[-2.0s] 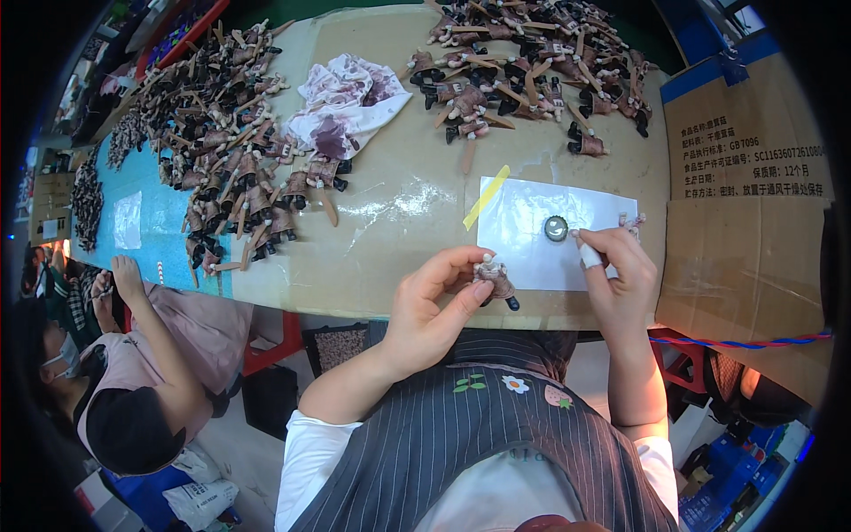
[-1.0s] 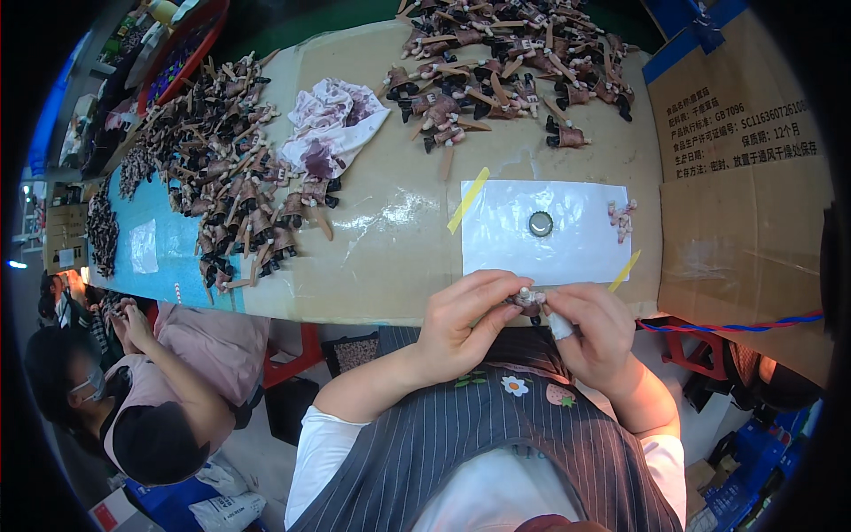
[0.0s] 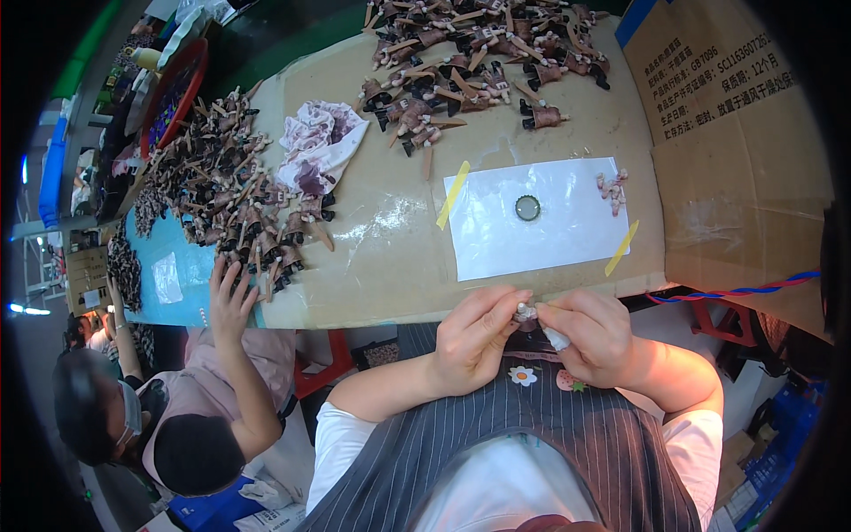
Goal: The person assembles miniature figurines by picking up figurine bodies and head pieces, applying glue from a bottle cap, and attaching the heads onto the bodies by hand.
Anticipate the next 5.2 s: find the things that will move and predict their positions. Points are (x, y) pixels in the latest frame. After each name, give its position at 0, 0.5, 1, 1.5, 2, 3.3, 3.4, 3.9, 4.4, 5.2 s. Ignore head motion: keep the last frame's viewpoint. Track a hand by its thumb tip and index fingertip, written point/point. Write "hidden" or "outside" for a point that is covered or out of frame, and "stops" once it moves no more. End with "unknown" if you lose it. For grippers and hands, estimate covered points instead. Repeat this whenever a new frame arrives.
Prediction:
brown miniature figurine body: (525, 315) (526, 347) (522, 346) (511, 307) (511, 297) (331, 253) stops
brown miniature figurine body: (544, 116) (544, 116) (544, 116) (544, 116) (544, 116) (494, 233) (477, 274) (485, 281) (503, 275) (525, 299)
tiny figurine head piece: (531, 310) (536, 343) (532, 344) (519, 303) hidden hidden hidden hidden hidden hidden
tiny figurine head piece: hidden hidden hidden hidden hidden (564, 233) (551, 225) (534, 208) (534, 252) (532, 293)
left hand: (514, 315)/(523, 291) (515, 349)/(533, 329) (513, 348)/(528, 326) (501, 310)/(510, 282) (499, 306)/(508, 271) (492, 243)/(491, 211) (477, 275)/(479, 242) (478, 287)/(477, 256) (495, 284)/(497, 251) (514, 309)/(518, 283)
right hand: (562, 339)/(540, 308) (553, 361)/(548, 340) (548, 360)/(544, 340) (543, 323)/(530, 304) (544, 308)/(537, 291) (580, 242)/(577, 232) (570, 237)/(563, 224) (559, 225)/(547, 209) (557, 265)/(544, 249) (562, 311)/(543, 288)

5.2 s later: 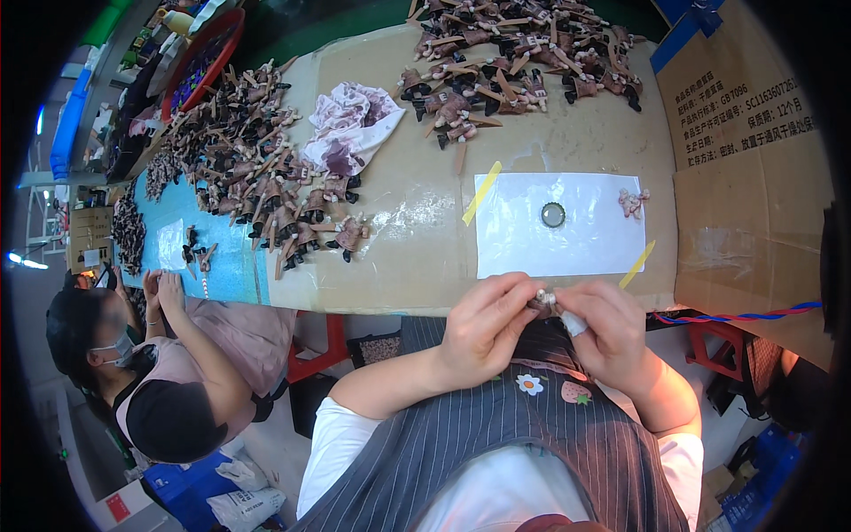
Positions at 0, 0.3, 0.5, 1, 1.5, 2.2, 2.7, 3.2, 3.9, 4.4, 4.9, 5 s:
brown miniature figurine body: (543, 302) (545, 316) (542, 323) (536, 321) (504, 322) (530, 314) (493, 263) (406, 188) (350, 168) (315, 157) stops
brown miniature figurine body: hidden hidden hidden hidden hidden hidden hidden hidden (448, 102) (426, 146) (475, 272) (477, 273)
tiny figurine head piece: (549, 297) (552, 313) (547, 320) (542, 319) (513, 320) (540, 311) hidden hidden hidden hidden hidden hidden
tiny figurine head piece: hidden hidden hidden hidden hidden hidden hidden hidden hidden (620, 243) (557, 214) (560, 214)
left hand: (529, 311)/(538, 286) (533, 327)/(541, 298) (528, 330)/(538, 303) (525, 335)/(529, 303) (500, 324)/(500, 301) (519, 313)/(528, 301) (473, 276)/(482, 269) (404, 194)/(399, 170) (464, 111)/(436, 113) (418, 164)/(408, 134) (468, 279)/(462, 248) (473, 279)/(470, 249)
right hand: (575, 318)/(562, 293) (574, 344)/(562, 312) (572, 350)/(559, 317) (563, 343)/(549, 314) (537, 342)/(525, 315) (553, 331)/(552, 307) (651, 222)/(651, 202) (645, 232)/(646, 219) (646, 247)/(648, 237) (636, 262)/(633, 241) (583, 238)/(570, 218) (584, 237)/(572, 217)

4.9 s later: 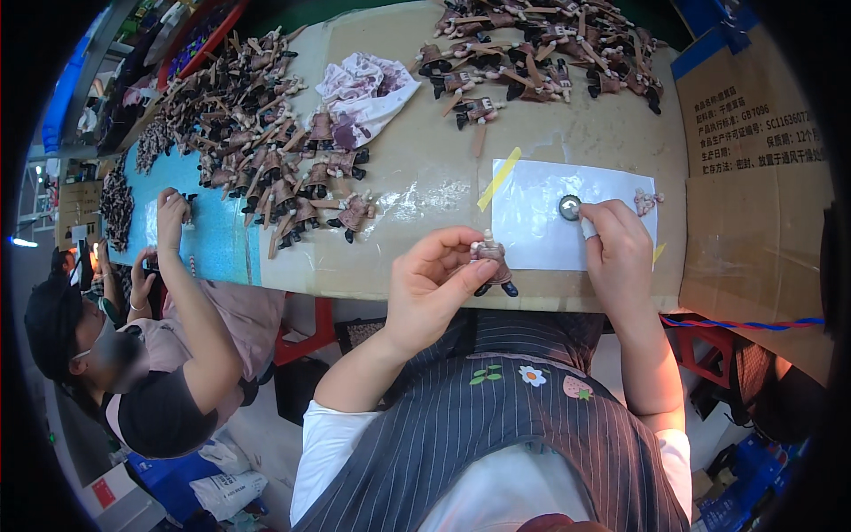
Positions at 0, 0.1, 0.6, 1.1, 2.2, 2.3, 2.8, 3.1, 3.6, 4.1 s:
brown miniature figurine body: (491, 262) (493, 263) (526, 261) (551, 277) (558, 324) (557, 325) (550, 328) (548, 323) (534, 323) (494, 288)
tiny figurine head piece: (573, 207) (576, 208) (584, 217) (562, 267) (564, 322) (563, 324) (557, 326) (555, 321) (542, 321) (505, 284)
left hand: (483, 269)/(479, 235) (489, 269)/(487, 237) (514, 266)/(519, 233) (533, 284)/(541, 253) (547, 327)/(560, 304) (546, 328)/(559, 306) (537, 331)/(550, 309) (540, 325)/(550, 304) (529, 324)/(537, 305) (482, 292)/(486, 259)
right hand: (597, 234)/(586, 213) (598, 234)/(588, 213) (605, 243)/(596, 223) (578, 284)/(575, 265) (585, 350)/(575, 318) (583, 350)/(575, 320) (575, 342)/(568, 321) (576, 345)/(566, 319) (565, 343)/(554, 321) (535, 316)/(530, 286)

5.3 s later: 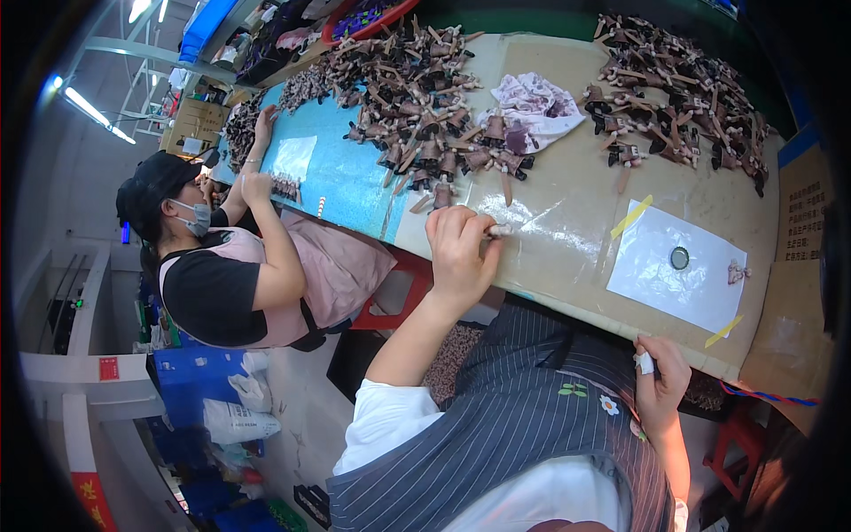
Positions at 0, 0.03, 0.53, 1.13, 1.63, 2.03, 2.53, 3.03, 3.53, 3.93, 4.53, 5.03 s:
brown miniature figurine body: (493, 231) (492, 234) (502, 245) (496, 235) (493, 232) (503, 240) (514, 254) (533, 244) (527, 241) (541, 242) (547, 229) hidden
left hand: (498, 240)/(492, 217) (497, 243)/(490, 222) (513, 260)/(502, 229) (510, 240)/(498, 213) (504, 237)/(483, 216) (511, 244)/(490, 224) (516, 257)/(514, 239) (544, 255)/(536, 227) (539, 250)/(528, 224) (556, 249)/(545, 224) (556, 243)/(537, 209) (632, 171)/(630, 146)
right hand: (644, 355)/(642, 339) (644, 355)/(642, 339) (640, 352)/(636, 340) (636, 340)/(635, 330) (636, 341)/(635, 331) (636, 342)/(635, 330) (633, 341)/(633, 331) (635, 351)/(636, 336) (747, 296)/(752, 274) (745, 275)/(748, 282) (737, 306)/(740, 301) (720, 343)/(726, 329)

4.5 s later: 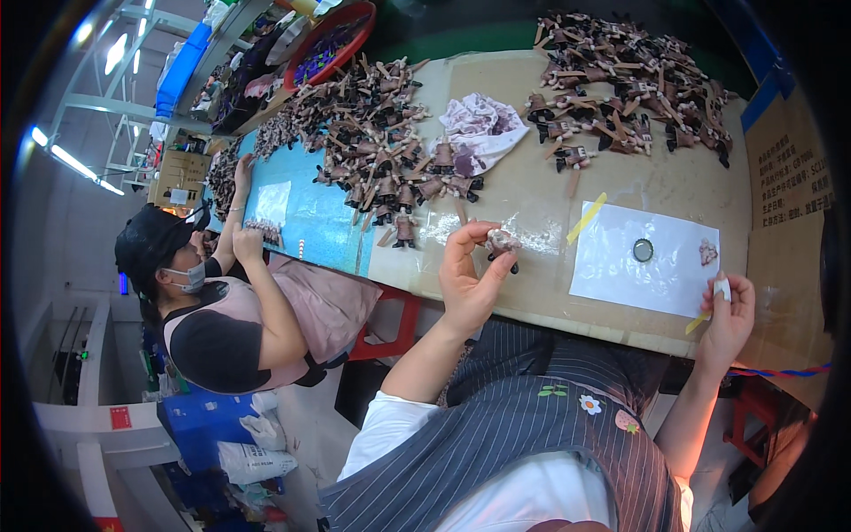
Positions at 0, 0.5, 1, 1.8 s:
brown miniature figurine body: (501, 245) hidden hidden (506, 225)
brown miniature figurine body: (573, 157) (578, 158) (576, 190) (580, 292)
left hand: (510, 257)/(487, 228) (579, 173)/(572, 148) (577, 207)/(581, 178) (565, 287)/(582, 268)
right hand: (719, 284)/(721, 278) (704, 325)/(708, 310) (690, 337)/(686, 311) (666, 281)/(659, 258)

